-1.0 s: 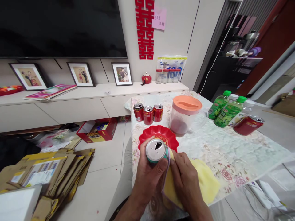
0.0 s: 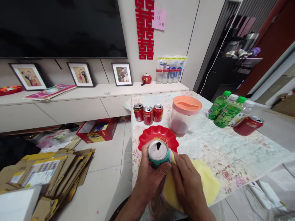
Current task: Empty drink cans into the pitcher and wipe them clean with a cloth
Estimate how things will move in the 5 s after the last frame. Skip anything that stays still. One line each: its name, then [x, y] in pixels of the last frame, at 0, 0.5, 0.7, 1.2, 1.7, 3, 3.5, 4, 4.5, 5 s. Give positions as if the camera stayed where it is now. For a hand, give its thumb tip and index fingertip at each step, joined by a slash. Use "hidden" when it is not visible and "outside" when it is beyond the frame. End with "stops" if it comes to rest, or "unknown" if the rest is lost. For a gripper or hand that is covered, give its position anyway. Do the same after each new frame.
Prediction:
teal drink can: [159, 155] [157, 155] [159, 154] [160, 156] [159, 155] [160, 157] [158, 150] [161, 144] [167, 145] [163, 143]
yellow cloth: [190, 183] [191, 183] [191, 183] [191, 183] [190, 182] [193, 182] [191, 179] [192, 171] [197, 171] [194, 171]
left hand: [170, 161]/[157, 144] [167, 160]/[153, 142] [166, 158]/[156, 143] [169, 163]/[157, 145] [168, 159]/[159, 145] [172, 163]/[159, 146] [164, 150]/[159, 140] [169, 145]/[158, 133] [174, 146]/[162, 133] [170, 143]/[159, 131]
right hand: [174, 164]/[168, 154] [172, 161]/[167, 154] [174, 162]/[169, 153] [174, 163]/[169, 151] [174, 165]/[170, 151] [175, 163]/[171, 151] [174, 154]/[168, 143] [176, 148]/[172, 136] [180, 141]/[175, 133] [176, 141]/[170, 132]

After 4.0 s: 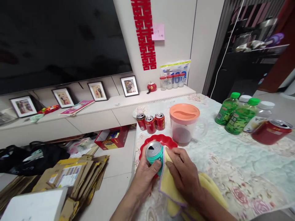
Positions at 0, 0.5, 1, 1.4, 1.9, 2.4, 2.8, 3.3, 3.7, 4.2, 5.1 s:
teal drink can: [155, 157] [161, 158] [156, 156] [152, 151] [158, 153] [155, 151] [160, 156] [156, 153] [161, 157] stops
yellow cloth: [184, 189] [190, 190] [188, 190] [187, 190] [187, 188] [189, 191] [187, 187] [188, 192] [187, 189] [187, 190] [190, 195]
left hand: [160, 159]/[155, 144] [165, 160]/[159, 144] [160, 157]/[156, 143] [153, 148]/[149, 138] [164, 155]/[159, 143] [159, 151]/[153, 141] [168, 158]/[161, 144] [162, 156]/[152, 141] [169, 163]/[160, 146] [172, 162]/[160, 145] [173, 163]/[159, 145]
right hand: [171, 161]/[165, 149] [175, 154]/[168, 146] [171, 153]/[164, 145] [168, 155]/[164, 153] [170, 156]/[165, 149] [173, 156]/[170, 157] [171, 154]/[169, 151] [170, 160]/[169, 161] [172, 152]/[170, 152] [172, 154]/[168, 153] [169, 162]/[163, 162]

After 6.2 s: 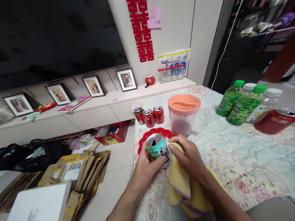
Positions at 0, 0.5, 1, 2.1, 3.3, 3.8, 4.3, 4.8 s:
left hand: [165, 155]/[158, 139] [163, 151]/[157, 139] [161, 150]/[155, 140] [162, 152]/[156, 137] [165, 155]/[163, 141] [162, 154]/[161, 141] stops
right hand: [170, 144]/[169, 146] [169, 146]/[168, 148] [168, 155]/[169, 155] [168, 156]/[169, 156] [171, 147]/[171, 147] [168, 149]/[168, 148] stops

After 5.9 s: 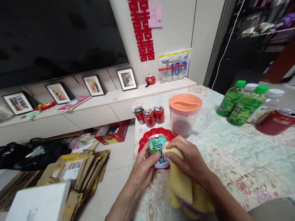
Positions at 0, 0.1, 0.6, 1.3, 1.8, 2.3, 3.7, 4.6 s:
teal drink can: [159, 151] [159, 151] [154, 146] [153, 141] [154, 139] [155, 140] [157, 143] [162, 147]
left hand: [161, 152]/[159, 139] [161, 151]/[159, 139] [157, 147]/[154, 138] [154, 138]/[151, 131] [153, 137]/[152, 131] [153, 136]/[153, 132] [156, 139]/[156, 133] [161, 146]/[159, 134]
right hand: [167, 152]/[167, 151] [167, 152]/[167, 151] [167, 151]/[167, 152] [169, 151]/[169, 152] [169, 150]/[168, 150] [168, 151]/[168, 151] [170, 147]/[168, 145] [172, 143]/[172, 143]

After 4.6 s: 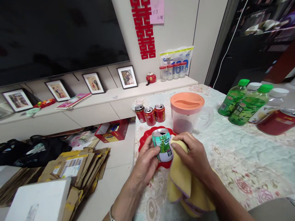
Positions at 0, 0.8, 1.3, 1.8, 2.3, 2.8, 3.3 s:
teal drink can: [163, 145] [163, 146] [166, 147] [164, 148] [164, 149] [162, 148] [151, 140]
left hand: [162, 145]/[160, 133] [172, 152]/[160, 135] [170, 151]/[161, 136] [170, 151]/[161, 135] [168, 150]/[164, 137] [166, 148]/[162, 136] [152, 140]/[147, 132]
right hand: [173, 142]/[173, 142] [171, 149]/[169, 147] [175, 141]/[176, 141] [172, 146]/[171, 145] [173, 144]/[173, 143] [170, 149]/[169, 148] [167, 151]/[163, 152]

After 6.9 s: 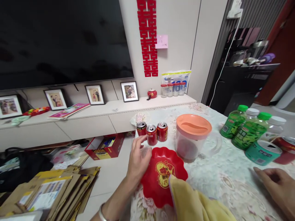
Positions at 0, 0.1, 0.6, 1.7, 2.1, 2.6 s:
red drink can: [152, 135] [152, 135] [153, 134] [165, 155] [162, 155] [161, 153]
left hand: [148, 147]/[147, 136] [147, 140]/[145, 129] [155, 134]/[152, 124] [169, 160]/[165, 147] [164, 166]/[164, 139] [164, 163]/[163, 144]
right hand: [252, 169]/[258, 177] [247, 167]/[254, 176] [241, 167]/[248, 174] [243, 166]/[249, 174] [242, 168]/[250, 175] [234, 176]/[240, 183]

